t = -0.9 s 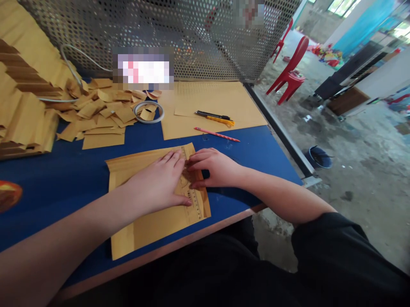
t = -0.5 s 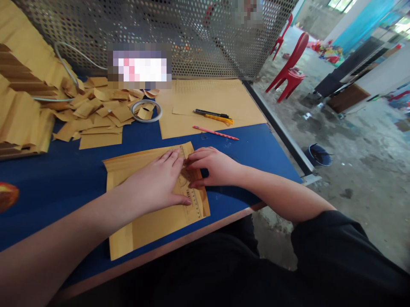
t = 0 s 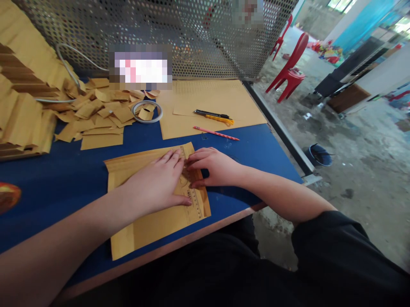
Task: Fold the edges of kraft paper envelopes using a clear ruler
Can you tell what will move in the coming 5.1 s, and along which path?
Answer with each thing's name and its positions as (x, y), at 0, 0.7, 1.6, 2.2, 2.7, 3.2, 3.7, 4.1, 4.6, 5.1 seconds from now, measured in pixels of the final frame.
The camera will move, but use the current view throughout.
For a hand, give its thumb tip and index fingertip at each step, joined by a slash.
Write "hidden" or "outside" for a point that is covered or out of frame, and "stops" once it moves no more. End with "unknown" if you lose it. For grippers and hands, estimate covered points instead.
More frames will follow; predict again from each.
kraft paper envelope: (158, 202) (157, 201) (158, 199) (160, 195) (162, 194) (161, 195) (158, 197) (157, 197) (156, 197) (160, 195)
small clear protractor: hidden hidden (197, 154) (203, 156) (186, 142) (182, 143) hidden hidden hidden hidden
left hand: (188, 200)/(185, 158) (189, 206)/(187, 160) (191, 204)/(187, 157) (191, 205)/(188, 158) (193, 205)/(188, 166) (194, 204)/(185, 164) (194, 205)/(185, 170) (188, 195)/(188, 164) (192, 201)/(189, 169) (193, 205)/(187, 163)
right hand: (191, 188)/(186, 175) (203, 160)/(203, 150) (199, 153)/(198, 143) (209, 164)/(209, 154) (189, 143)/(188, 141) (184, 140)/(186, 145) (187, 158)/(190, 165) (196, 192)/(199, 197) (188, 167)/(190, 170) (181, 136)/(182, 136)

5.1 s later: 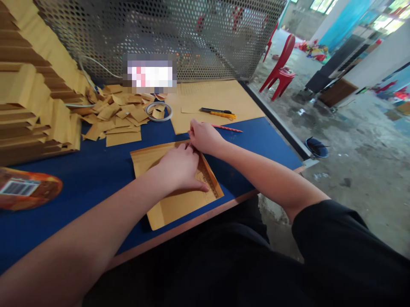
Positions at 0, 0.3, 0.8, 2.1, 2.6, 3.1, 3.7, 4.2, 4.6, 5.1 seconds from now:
clear ruler: (202, 176) (204, 175) (201, 174) (195, 176) (228, 149) (202, 154) (198, 165) (197, 165) (199, 167) (199, 168)
left hand: (208, 189)/(197, 154) (209, 190)/(197, 162) (202, 182)/(197, 159) (187, 178)/(186, 165) (186, 164)/(179, 155) (187, 164)/(185, 133) (186, 164)/(192, 150) (184, 164)/(189, 154) (195, 159)/(194, 153) (194, 158)/(196, 153)
right hand: (191, 130)/(191, 131) (192, 137)/(193, 143) (202, 158)/(203, 163) (202, 233)/(198, 208) (260, 169)/(250, 161) (212, 178)/(202, 165) (204, 194)/(198, 176) (209, 194)/(197, 187) (209, 193)/(203, 191) (210, 195)/(206, 191)

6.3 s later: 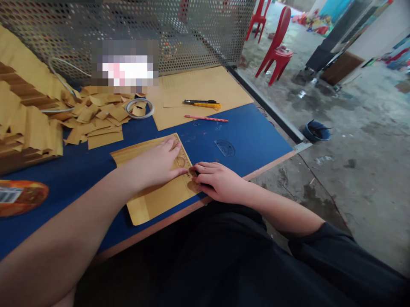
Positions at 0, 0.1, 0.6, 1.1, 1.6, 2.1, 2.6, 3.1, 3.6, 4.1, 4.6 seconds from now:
clear ruler: (184, 163) (185, 163) (186, 166) (187, 166) (188, 166) (188, 166) (188, 166) (188, 166) (186, 166) (181, 168) (174, 174)
small clear protractor: (225, 148) (225, 148) (225, 148) (227, 143) (188, 147) (180, 127) (183, 141) (187, 151) (202, 178) (217, 167) hidden
left hand: (185, 170)/(180, 143) (186, 174)/(178, 143) (189, 178)/(178, 144) (191, 178)/(182, 144) (192, 178)/(181, 145) (194, 179)/(181, 145) (192, 179)/(180, 145) (191, 178)/(179, 144) (190, 177)/(176, 143) (182, 180)/(170, 146) (176, 186)/(167, 151)
right hand: (197, 186)/(196, 188) (197, 186)/(197, 188) (203, 171)/(199, 168) (222, 150)/(221, 144) (191, 150)/(184, 151) (182, 127)/(176, 125) (187, 139)/(182, 144) (196, 151)/(189, 156) (211, 180)/(204, 186) (223, 173)/(211, 178) (204, 147)/(191, 149)

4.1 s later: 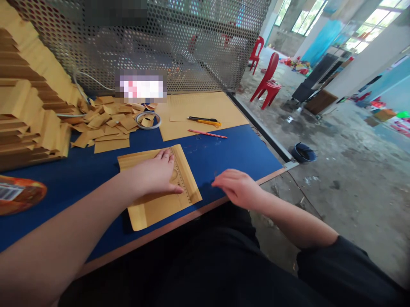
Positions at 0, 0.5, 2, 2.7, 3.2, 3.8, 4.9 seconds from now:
clear ruler: (180, 177) (173, 182) (183, 181) stops
small clear protractor: (217, 177) hidden hidden hidden hidden hidden (216, 140)
right hand: (221, 183)/(210, 187) (205, 158)/(192, 160) (194, 172)/(186, 173) stops

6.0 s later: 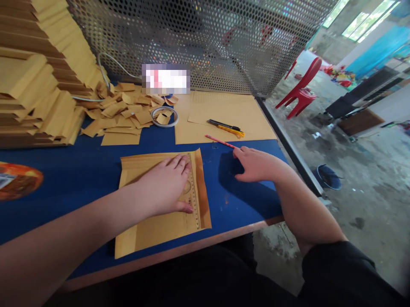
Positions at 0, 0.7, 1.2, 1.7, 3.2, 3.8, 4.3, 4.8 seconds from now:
clear ruler: (192, 193) (192, 192) (194, 194) (194, 202) hidden (187, 199) (194, 200) (184, 200)
small clear protractor: hidden (205, 154) (194, 152) hidden hidden hidden hidden hidden
left hand: (190, 209)/(190, 163) (191, 208)/(190, 161) (192, 208)/(191, 165) (192, 205)/(185, 180) unknown
right hand: (236, 174)/(234, 163) (205, 162)/(204, 148) (199, 153)/(196, 152) (194, 155)/(192, 157) (196, 183)/(196, 183) (202, 212)/(202, 211) (189, 146)/(191, 144) (195, 198)/(196, 197)

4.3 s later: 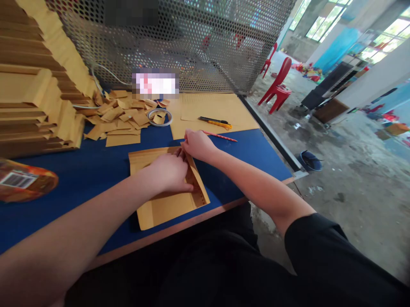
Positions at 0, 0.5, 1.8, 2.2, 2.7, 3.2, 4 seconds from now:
clear ruler: (195, 186) (187, 188) (201, 169) (196, 167) (190, 174) (189, 174) (190, 177)
small clear protractor: hidden hidden (232, 162) (232, 162) (232, 162) (232, 162) (211, 151)
left hand: (193, 187)/(185, 168) (186, 182)/(188, 161) unknown
right hand: (185, 141)/(186, 139) (197, 181)/(197, 182) (226, 210)/(214, 203) (202, 201)/(191, 187) (198, 203)/(187, 194) (195, 197)/(186, 199) (205, 154)/(203, 155)

